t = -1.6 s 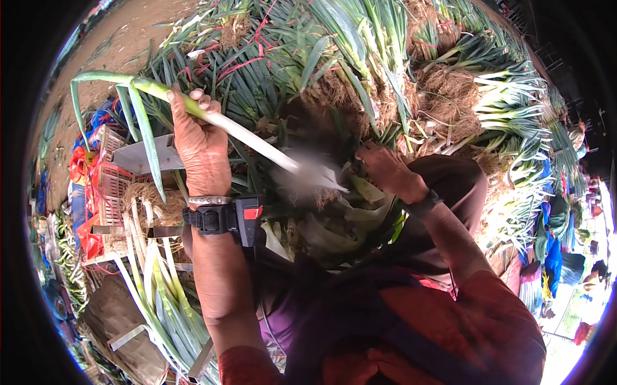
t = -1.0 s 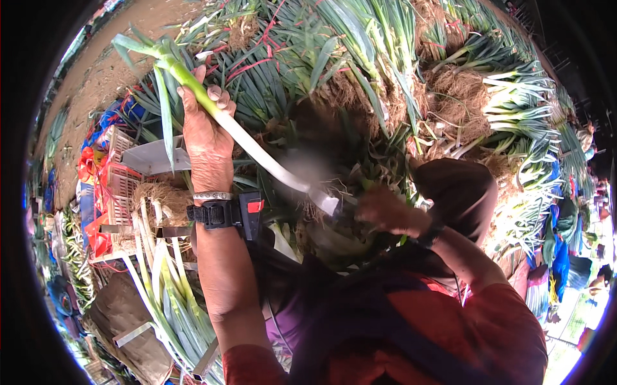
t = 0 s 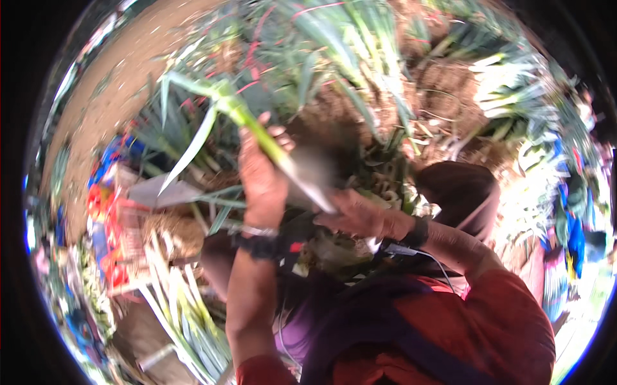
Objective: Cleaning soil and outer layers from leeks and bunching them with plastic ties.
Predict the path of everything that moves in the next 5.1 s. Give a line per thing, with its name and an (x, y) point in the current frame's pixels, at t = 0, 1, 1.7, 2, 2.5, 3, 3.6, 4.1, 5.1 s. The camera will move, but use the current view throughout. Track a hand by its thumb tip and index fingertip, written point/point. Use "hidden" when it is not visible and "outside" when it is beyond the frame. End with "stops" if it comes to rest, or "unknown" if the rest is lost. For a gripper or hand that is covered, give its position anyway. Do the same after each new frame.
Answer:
peeled leek with long white stalk: (273, 150) (546, 145) hidden hidden hidden hidden hidden hidden hidden
heap of leek leaves and peelings: (352, 188) (352, 188) (352, 188) (352, 188) (301, 235) (331, 232) (327, 224) (331, 234) (334, 162)
left hand: (235, 131)/(266, 118) (351, 137)/(352, 135) (178, 187)/(190, 178) (166, 203)/(180, 198) (171, 186)/(185, 182) (282, 246)/(276, 253) (302, 250)/(295, 246) (300, 247)/(297, 236) (314, 211)/(308, 202)
right hand: (319, 220)/(319, 206) (525, 160)/(527, 163) (301, 152)/(304, 144) (271, 162)/(275, 145) (298, 223)/(295, 221) (404, 197)/(405, 198) (395, 217)/(396, 220) (407, 228)/(408, 231) (400, 198)/(400, 202)

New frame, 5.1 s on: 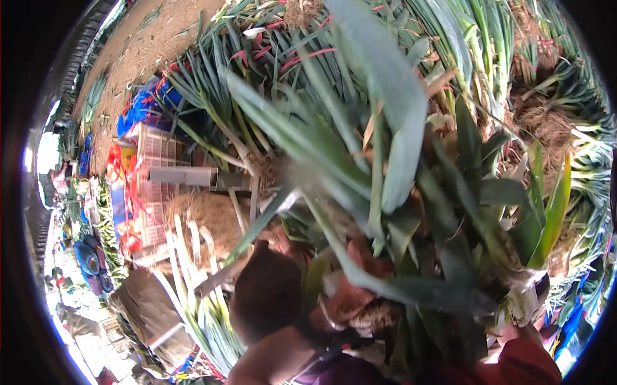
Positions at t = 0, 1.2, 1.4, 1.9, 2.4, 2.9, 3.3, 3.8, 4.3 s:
heap of leek leaves and peelings: (415, 202) outside outside hidden hidden hidden hidden hidden hidden
small bunch of leftover leek leaves: hidden (360, 212) (360, 212) (360, 212) (360, 212) (369, 247) (364, 280) (372, 275) (373, 246)
right hand: (457, 251)/(455, 253) outside (355, 101)/(359, 106) (431, 155)/(436, 158) (397, 196)/(403, 167) (382, 225)/(389, 205) (430, 303)/(427, 309) (421, 281)/(421, 290) (408, 216)/(408, 226)

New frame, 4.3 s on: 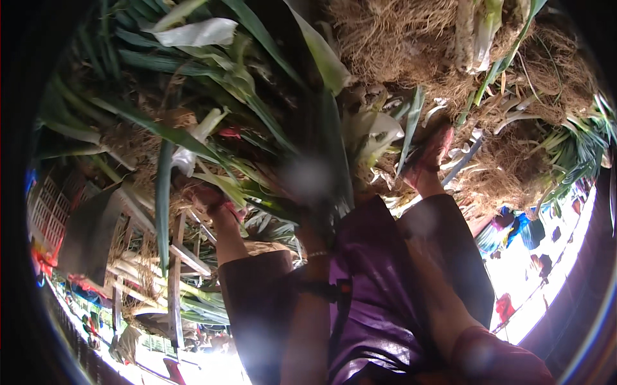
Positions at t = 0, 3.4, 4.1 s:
red plastic tie: (229, 133) (414, 297) (213, 340)
left hand: (286, 189)/(271, 185) (272, 328)/(256, 324) (190, 381)/(203, 347)
right hand: (367, 124)/(366, 132) outside unknown

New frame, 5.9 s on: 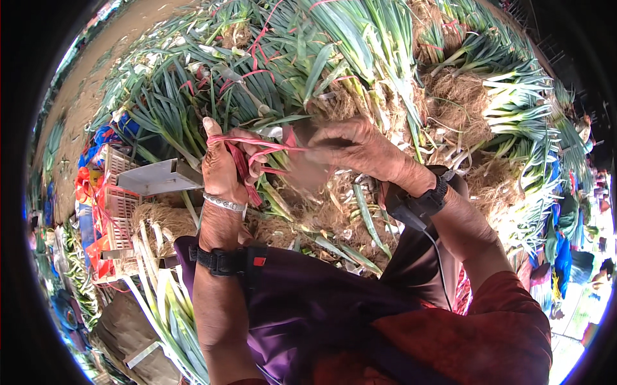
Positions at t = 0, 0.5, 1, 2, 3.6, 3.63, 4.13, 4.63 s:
red plastic tie: (260, 146) (261, 153) (286, 165) (287, 168) (298, 207) (292, 216) (313, 260) (302, 215)
left hand: (202, 124)/(247, 142) (197, 119)/(241, 138) (294, 187)/(290, 140) (300, 169)/(273, 118) (287, 222)/(285, 229) (291, 223)/(289, 230) (331, 264)/(323, 264) (327, 230)/(336, 220)
right hand: (313, 157)/(308, 148) (321, 165)/(311, 153) (341, 166)/(324, 151) (343, 173)/(325, 150) (390, 163)/(384, 154) (386, 163)/(381, 149) (355, 264)/(351, 260) (371, 213)/(368, 211)

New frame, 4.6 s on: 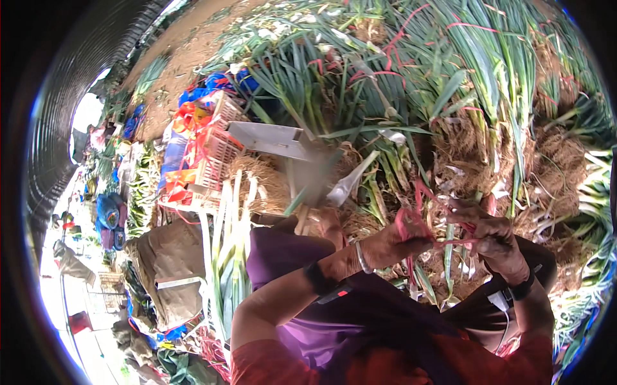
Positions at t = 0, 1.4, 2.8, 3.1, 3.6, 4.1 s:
red plastic tie: (421, 229) (379, 211) (323, 165) (192, 143) (195, 159) (195, 159)
thick leek with broad leaves and roots: hidden hidden hidden hidden (399, 183) (388, 190)
left hand: (429, 249)/(439, 243) (375, 195)/(383, 191) (305, 193)/(311, 196) (149, 169)/(148, 169) (275, 151)/(269, 133) (350, 173)/(355, 172)
right hand: (474, 249)/(471, 247) (499, 183)/(499, 181) (421, 185)/(412, 184) (428, 197)/(427, 200) (416, 204)/(416, 210) (391, 216)/(389, 210)

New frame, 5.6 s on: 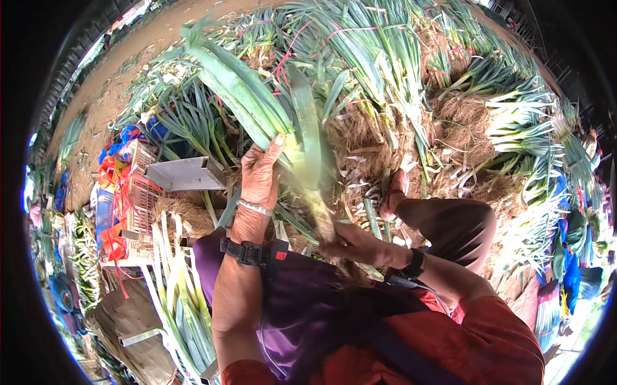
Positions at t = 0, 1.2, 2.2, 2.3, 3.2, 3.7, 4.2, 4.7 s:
thick leek with broad leaves and roots: (289, 154) (276, 147) (285, 152) (279, 152) (285, 149) (292, 146) (282, 156) (256, 149)
left hand: (280, 141)/(282, 137) (245, 138)/(252, 124) (279, 151)/(280, 137) (272, 149)/(278, 144) (261, 154)/(260, 143) (292, 166)/(284, 152) (238, 146)/(259, 152) (249, 128)/(255, 123)
right hand: (323, 245)/(327, 239) (303, 218)/(302, 205) (305, 227)/(305, 233) (304, 233)/(303, 243) (292, 218)/(295, 226) (293, 217)/(298, 227) (302, 232)/(298, 214) (281, 228)/(271, 214)

